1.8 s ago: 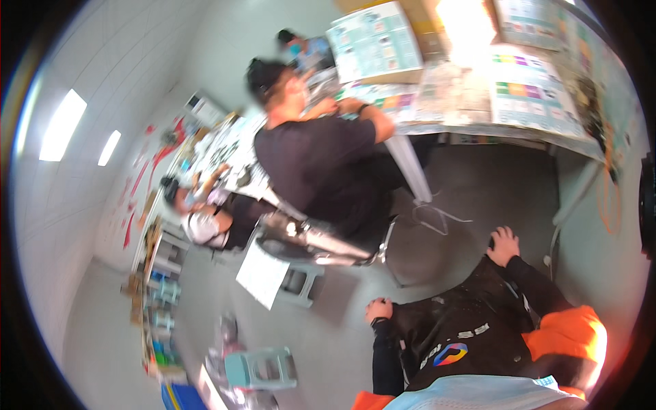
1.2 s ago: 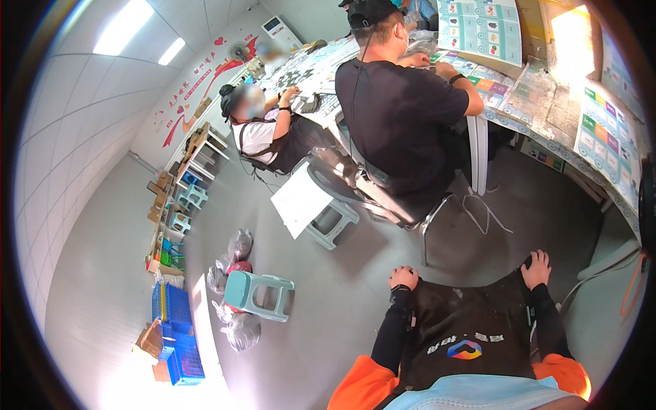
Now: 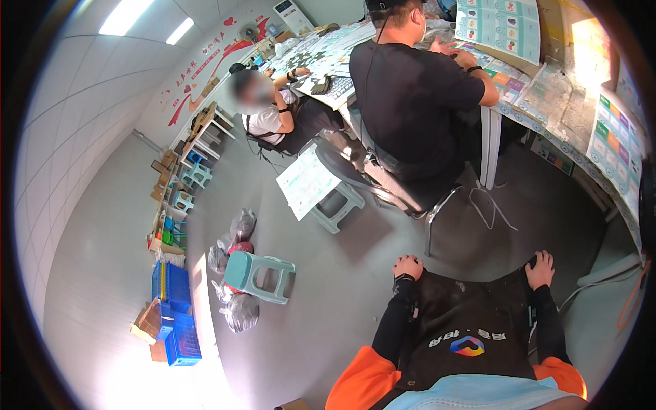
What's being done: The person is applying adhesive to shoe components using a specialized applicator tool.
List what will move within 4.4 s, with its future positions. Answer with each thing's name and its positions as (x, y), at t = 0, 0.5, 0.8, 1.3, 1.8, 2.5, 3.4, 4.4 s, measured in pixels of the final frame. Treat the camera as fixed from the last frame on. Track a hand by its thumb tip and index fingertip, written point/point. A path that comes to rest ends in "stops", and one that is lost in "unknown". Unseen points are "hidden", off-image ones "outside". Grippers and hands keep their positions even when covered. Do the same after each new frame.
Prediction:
left hand: (421, 261)/(415, 259) (422, 260)/(416, 258) (422, 261)/(416, 259) (416, 260)/(411, 257) (412, 262)/(406, 260) (416, 262)/(412, 259) (398, 243)/(423, 237) (425, 268)/(415, 260)
right hand: (530, 268)/(538, 254) (530, 268)/(539, 254) (509, 276)/(513, 253) (562, 229)/(536, 227) (522, 279)/(558, 189) (527, 272)/(536, 288) (439, 273)/(438, 228) (524, 278)/(537, 254)

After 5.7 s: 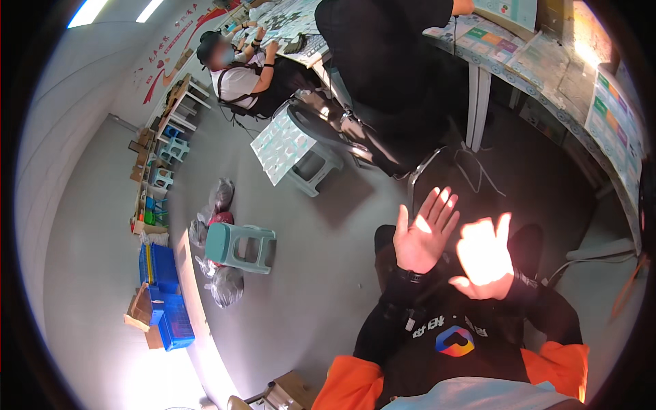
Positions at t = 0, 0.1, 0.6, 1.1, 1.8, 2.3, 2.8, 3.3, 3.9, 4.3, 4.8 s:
left hand: (403, 204)/(440, 189) (408, 201)/(444, 184) (413, 205)/(436, 189) (400, 207)/(411, 178) (358, 156)/(330, 140) (408, 223)/(400, 221) (409, 224)/(399, 222) (409, 224)/(399, 221) (383, 161)/(344, 139) (342, 155)/(359, 182) (390, 196)/(386, 205)
right hand: (455, 282)/(457, 236) (444, 276)/(435, 246) (484, 232)/(480, 227) (495, 234)/(489, 219) (526, 236)/(528, 220) (521, 240)/(530, 223) unknown

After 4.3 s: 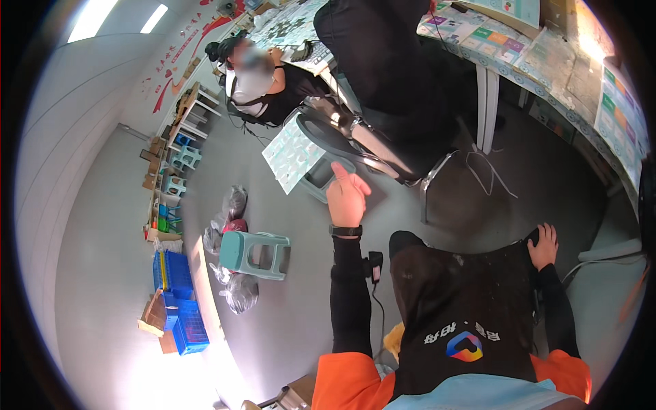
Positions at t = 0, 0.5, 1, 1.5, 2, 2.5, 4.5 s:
left hand: (352, 167)/(370, 192) (402, 204)/(399, 212) (421, 228)/(411, 227) stops

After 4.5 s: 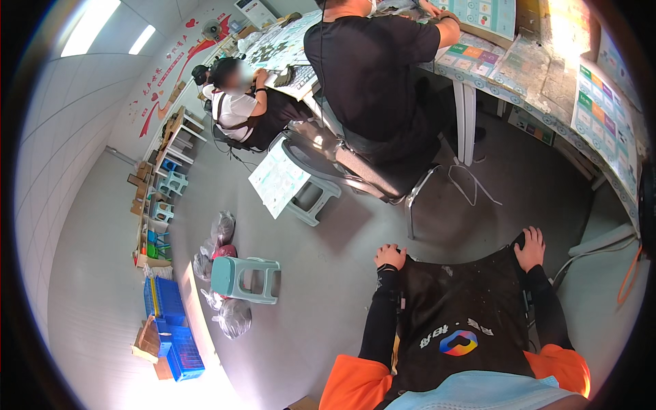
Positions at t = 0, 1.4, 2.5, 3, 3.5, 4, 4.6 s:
left hand: (405, 249)/(395, 246) (405, 249)/(396, 247) (362, 213)/(364, 211) (395, 229)/(391, 224) (406, 240)/(401, 234) (408, 241)/(405, 236) (410, 245)/(406, 240)

